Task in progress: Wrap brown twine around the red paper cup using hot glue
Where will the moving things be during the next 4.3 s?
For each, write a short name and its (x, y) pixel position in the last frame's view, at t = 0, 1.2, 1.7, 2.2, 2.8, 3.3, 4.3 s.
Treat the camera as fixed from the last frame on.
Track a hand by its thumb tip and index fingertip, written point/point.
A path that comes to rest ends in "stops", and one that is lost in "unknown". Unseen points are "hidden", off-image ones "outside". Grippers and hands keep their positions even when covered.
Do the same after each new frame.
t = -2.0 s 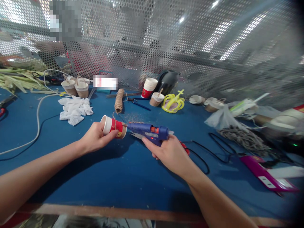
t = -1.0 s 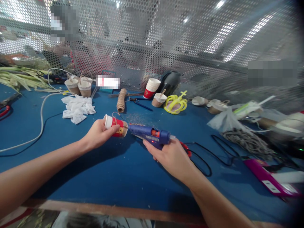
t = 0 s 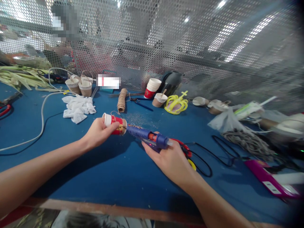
red paper cup with twine-wrapped base: (115, 125) (114, 125) (114, 126) (117, 126) (115, 135) (117, 139) (114, 145)
blue hot glue gun: (150, 137) (146, 141) (146, 141) (161, 124) (149, 114) (152, 120) (152, 120)
brown twine strand: (115, 113) (115, 113) (115, 113) (115, 113) (115, 113) (118, 119) (132, 129)
left hand: (121, 124)/(122, 125) (118, 120)/(119, 125) (118, 119)/(119, 124) (122, 123)/(122, 127) (119, 137)/(120, 141) (120, 145)/(115, 153) (121, 136)/(119, 141)
right hand: (147, 141)/(143, 143) (144, 145)/(141, 146) (144, 145)/(142, 146) (150, 132)/(151, 142) (148, 116)/(148, 117) (119, 123)/(114, 132) (131, 122)/(132, 126)

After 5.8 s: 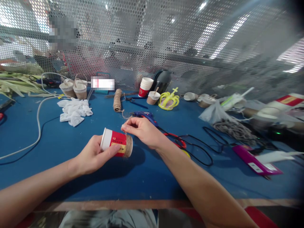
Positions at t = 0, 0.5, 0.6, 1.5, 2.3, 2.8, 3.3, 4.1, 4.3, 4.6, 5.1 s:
red paper cup with twine-wrapped base: (117, 143) (116, 141) (116, 142) (109, 134) (114, 138) (117, 144) (110, 135) stops
blue hot glue gun: (147, 117) (147, 117) (147, 117) (147, 117) (147, 117) (147, 117) (145, 115) (139, 136) (137, 138) (136, 140) (138, 141)
brown twine strand: (124, 124) (124, 123) (124, 124) (118, 118) (118, 119) (113, 122) (108, 117) stops
left hand: (122, 146)/(121, 151) (120, 146)/(117, 153) (121, 145)/(119, 149) (113, 125)/(116, 127) (115, 125)/(120, 131) (123, 137)/(119, 143) (115, 129)/(112, 137) (113, 126)/(112, 134) (113, 126)/(111, 133) (112, 125)/(108, 135) (112, 125)/(111, 133)
right hand: (121, 127)/(123, 129) (121, 128)/(122, 130) (120, 128)/(122, 131) (120, 135)/(120, 135) (127, 141)/(130, 145) (125, 131)/(116, 133) (148, 121)/(149, 118) (134, 142)/(137, 145) stops

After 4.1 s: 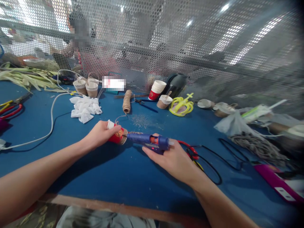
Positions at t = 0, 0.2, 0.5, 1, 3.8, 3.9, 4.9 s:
blue hot glue gun: (150, 141) (148, 143) (147, 145) (148, 146) (158, 140) (159, 140) (161, 141)
right hand: (144, 147)/(146, 150) (143, 147)/(148, 151) (144, 148)/(149, 153) (144, 148)/(147, 152) (151, 143)/(154, 148) (152, 142)/(152, 146) (153, 144)/(151, 148)

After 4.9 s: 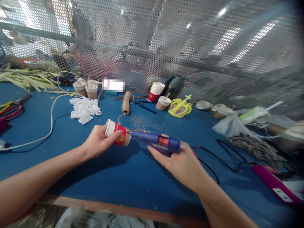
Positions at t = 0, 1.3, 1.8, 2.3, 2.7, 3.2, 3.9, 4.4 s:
red paper cup with twine-wrapped base: (118, 133) (117, 132) (119, 134) (118, 133) (117, 133) (123, 142) stops
blue hot glue gun: (159, 141) (160, 141) (160, 139) (164, 121) (158, 117) (159, 122) stops
brown twine strand: (120, 118) (120, 118) (120, 118) (120, 118) (120, 118) (122, 120) (120, 125) (135, 127)
left hand: (121, 132)/(117, 140) (121, 131)/(119, 138) (121, 137)/(112, 147) (121, 135)/(111, 145) (121, 130)/(117, 138) (127, 140)/(123, 150) (126, 145)/(117, 154) (126, 134)/(121, 140)
right hand: (151, 145)/(149, 149) (151, 145)/(150, 150) (151, 144)/(155, 151) (155, 127)/(159, 129) (156, 117)/(155, 117) (126, 116)/(122, 127) (118, 135)/(121, 133) (132, 126)/(133, 123)

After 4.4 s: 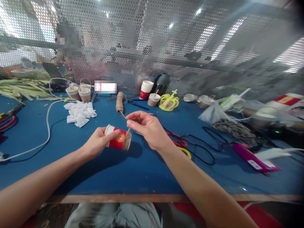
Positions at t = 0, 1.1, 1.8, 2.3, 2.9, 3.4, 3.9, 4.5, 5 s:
red paper cup with twine-wrapped base: (118, 138) (120, 140) (119, 140) (117, 137) (113, 133) (115, 136) (115, 133) (118, 137) (124, 146)
brown twine strand: (128, 122) (127, 125) (126, 125) (127, 123) (122, 121) (124, 119) (124, 119) (122, 122) (120, 125)
left hand: (122, 130)/(118, 137) (123, 134)/(121, 141) (122, 137)/(120, 144) (119, 135)/(120, 139) (116, 125)/(116, 129) (113, 120)/(117, 128) (120, 132)/(119, 134) (124, 138)/(126, 137) (129, 149)/(122, 154)
right hand: (126, 122)/(127, 120) (126, 125)/(125, 123) (125, 127)/(124, 126) (132, 124)/(124, 126) (128, 128)/(120, 128) (130, 128)/(122, 124) (132, 126)/(122, 121) (128, 137)/(124, 128) (119, 124)/(115, 127)

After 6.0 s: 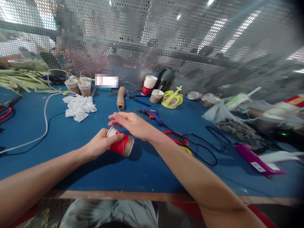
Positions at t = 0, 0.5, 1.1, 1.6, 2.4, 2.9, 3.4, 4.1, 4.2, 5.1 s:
red paper cup with twine-wrapped base: (121, 142) (115, 134) (114, 131) stops
blue hot glue gun: (152, 114) (151, 114) (150, 121) (146, 130) (145, 131) (145, 133) (145, 133) (145, 134) (144, 135) (147, 134)
brown twine strand: (114, 124) (112, 116) stops
left hand: (126, 136)/(118, 144) (121, 129)/(114, 138) (117, 125)/(111, 134) (117, 126)/(108, 134) (117, 126)/(114, 134) (118, 126)/(114, 134) (118, 126)/(113, 134) (118, 126)/(116, 133) (117, 125)/(115, 132) (118, 125)/(118, 133)
right hand: (113, 113)/(109, 123) (152, 115)/(153, 113) (144, 130)/(142, 131) (140, 137)/(148, 144) (140, 138)/(148, 145) (140, 139)/(147, 146) (140, 139)/(146, 145) (140, 140)/(141, 143) (140, 141)/(139, 142) (142, 139)/(143, 143)

